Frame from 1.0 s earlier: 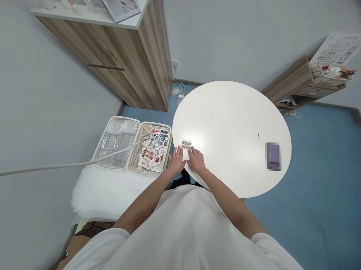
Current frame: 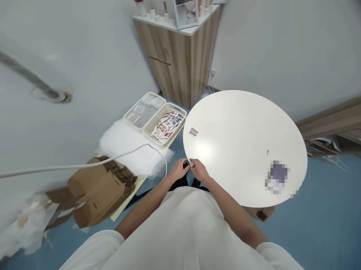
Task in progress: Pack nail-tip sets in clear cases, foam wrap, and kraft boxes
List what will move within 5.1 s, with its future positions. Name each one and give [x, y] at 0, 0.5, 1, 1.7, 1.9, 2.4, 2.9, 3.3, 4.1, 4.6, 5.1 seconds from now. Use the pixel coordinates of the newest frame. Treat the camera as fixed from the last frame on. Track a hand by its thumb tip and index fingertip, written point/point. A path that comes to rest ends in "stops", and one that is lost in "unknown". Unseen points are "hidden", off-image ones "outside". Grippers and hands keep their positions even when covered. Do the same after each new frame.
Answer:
clear hinged plastic case: hidden hidden hidden hidden [126, 117] [130, 116] [130, 113] [137, 133] [202, 172] [242, 169] [241, 168]
left hand: [189, 166]/[188, 160] [172, 173]/[171, 166] [147, 170]/[145, 161] [135, 150]/[134, 146] [134, 139]/[133, 135] [132, 123]/[131, 118] [130, 122]/[129, 114] [136, 137]/[135, 132] [196, 170]/[196, 159] [228, 167]/[225, 160] [232, 164]/[231, 160]
right hand: [190, 168]/[189, 160] [175, 174]/[172, 170] [155, 163]/[154, 158] [143, 141]/[143, 139] [141, 131]/[143, 129] [134, 122]/[140, 118] [136, 120]/[141, 113] [147, 137]/[152, 128] [211, 177]/[214, 170] [243, 171]/[244, 165] [245, 172]/[243, 171]

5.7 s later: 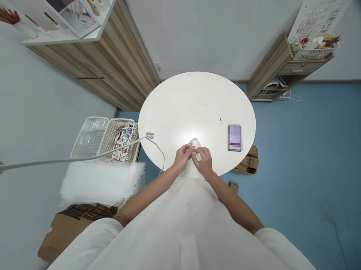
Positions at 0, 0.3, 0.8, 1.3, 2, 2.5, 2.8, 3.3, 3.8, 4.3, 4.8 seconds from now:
left hand: [193, 148]/[194, 146] [189, 146]/[192, 145] [188, 149]/[190, 145] [192, 161]/[189, 142] [191, 160]/[189, 142] [191, 160]/[188, 143] [190, 161]/[187, 144] [189, 158]/[186, 143] [188, 160]/[186, 156] stops
right hand: [193, 155]/[192, 153] [198, 154]/[200, 148] [203, 153]/[204, 150] [200, 156]/[203, 145] [196, 160]/[198, 143] [196, 160]/[197, 144] [195, 161]/[196, 145] [194, 157]/[196, 143] [198, 142]/[195, 147] [196, 161]/[197, 155] [194, 162]/[197, 153]

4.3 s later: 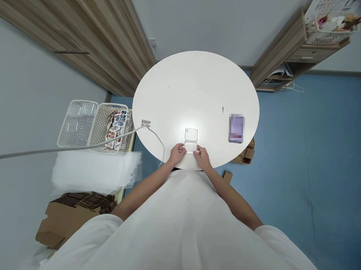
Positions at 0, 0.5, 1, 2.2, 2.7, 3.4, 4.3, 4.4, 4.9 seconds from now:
white card of nail tips: [146, 123] [146, 123] [146, 123] [153, 130] [183, 139] [191, 140] stops
clear hinged plastic case: [191, 141] [191, 137] [191, 133] stops
left hand: [187, 151]/[185, 145] [186, 150]/[185, 144] [181, 149]/[181, 140] [152, 136]/[151, 123] [178, 144]/[180, 132] [185, 146]/[188, 134] [186, 148]/[187, 134] [186, 148]/[187, 134] [186, 149]/[188, 137]
right hand: [195, 152]/[197, 145] [193, 153]/[197, 143] [191, 150]/[199, 142] [157, 135]/[159, 123] [187, 146]/[189, 132] [193, 147]/[194, 135] [193, 147]/[195, 135] [192, 147]/[196, 134] [195, 143]/[195, 136]

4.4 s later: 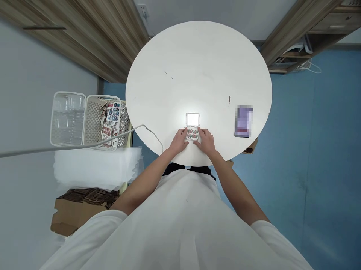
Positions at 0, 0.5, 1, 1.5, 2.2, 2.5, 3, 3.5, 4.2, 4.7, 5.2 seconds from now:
white card of nail tips: [192, 134] [193, 134] [192, 134] [186, 140] [174, 155] [173, 154] [178, 152] [202, 150] [198, 142] [154, 132] [141, 118]
clear hinged plastic case: [192, 127] [192, 127] [192, 127] [186, 133] [175, 147] [175, 149] [178, 151] [203, 149] [198, 141] [154, 132] [141, 117]
left hand: [188, 143]/[189, 128] [188, 144]/[190, 131] [188, 138]/[185, 131] [185, 138]/[183, 137] [166, 151]/[172, 149] [165, 149]/[170, 148] [170, 147]/[175, 146] [195, 155]/[197, 146] [189, 147]/[187, 138] [154, 138]/[149, 130] [140, 124]/[138, 118]
right hand: [195, 142]/[198, 128] [197, 138]/[197, 130] [198, 138]/[200, 130] [191, 144]/[195, 135] [182, 147]/[182, 138] [182, 149]/[181, 140] [187, 153]/[188, 142] [209, 156]/[211, 148] [202, 146]/[206, 139] [158, 139]/[163, 129] unknown

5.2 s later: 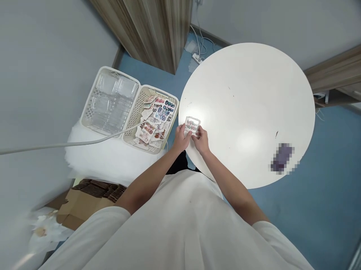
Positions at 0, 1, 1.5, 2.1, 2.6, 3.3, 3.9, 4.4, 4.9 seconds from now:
white foam wrap sheet: hidden hidden hidden [100, 172] [106, 159] [106, 159] [108, 170] [140, 163] [214, 144]
left hand: [190, 132]/[186, 123] [192, 163]/[189, 155] [160, 177]/[155, 171] [127, 181]/[126, 174] [130, 160]/[133, 157] [122, 168]/[128, 167] [127, 183]/[125, 178] [152, 181]/[145, 173] [197, 170]/[190, 156]

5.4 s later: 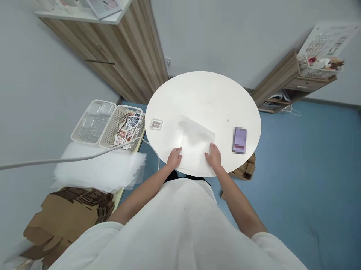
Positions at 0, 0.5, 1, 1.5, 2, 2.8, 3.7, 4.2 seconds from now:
white card of nail tips: [156, 124] [156, 124] [156, 124] [156, 124] [157, 126] [197, 146] stops
clear hinged plastic case: [156, 124] [156, 124] [156, 124] [156, 124] [157, 126] [197, 146] stops
white foam wrap sheet: [196, 145] [194, 138] [196, 136] [196, 136] [196, 136] [196, 136] [196, 140] [197, 139]
left hand: [181, 156]/[183, 149] [183, 157]/[185, 150] [184, 156]/[185, 148] [157, 137]/[151, 129] [152, 129]/[154, 128] [192, 152]/[193, 149] [185, 166]/[188, 157] [180, 157]/[184, 157]
right hand: [207, 153]/[210, 144] [202, 157]/[203, 150] [203, 155]/[204, 147] [169, 147]/[171, 136] [152, 140]/[159, 129] [197, 161]/[198, 150] [200, 164]/[198, 164] [198, 170]/[201, 161]

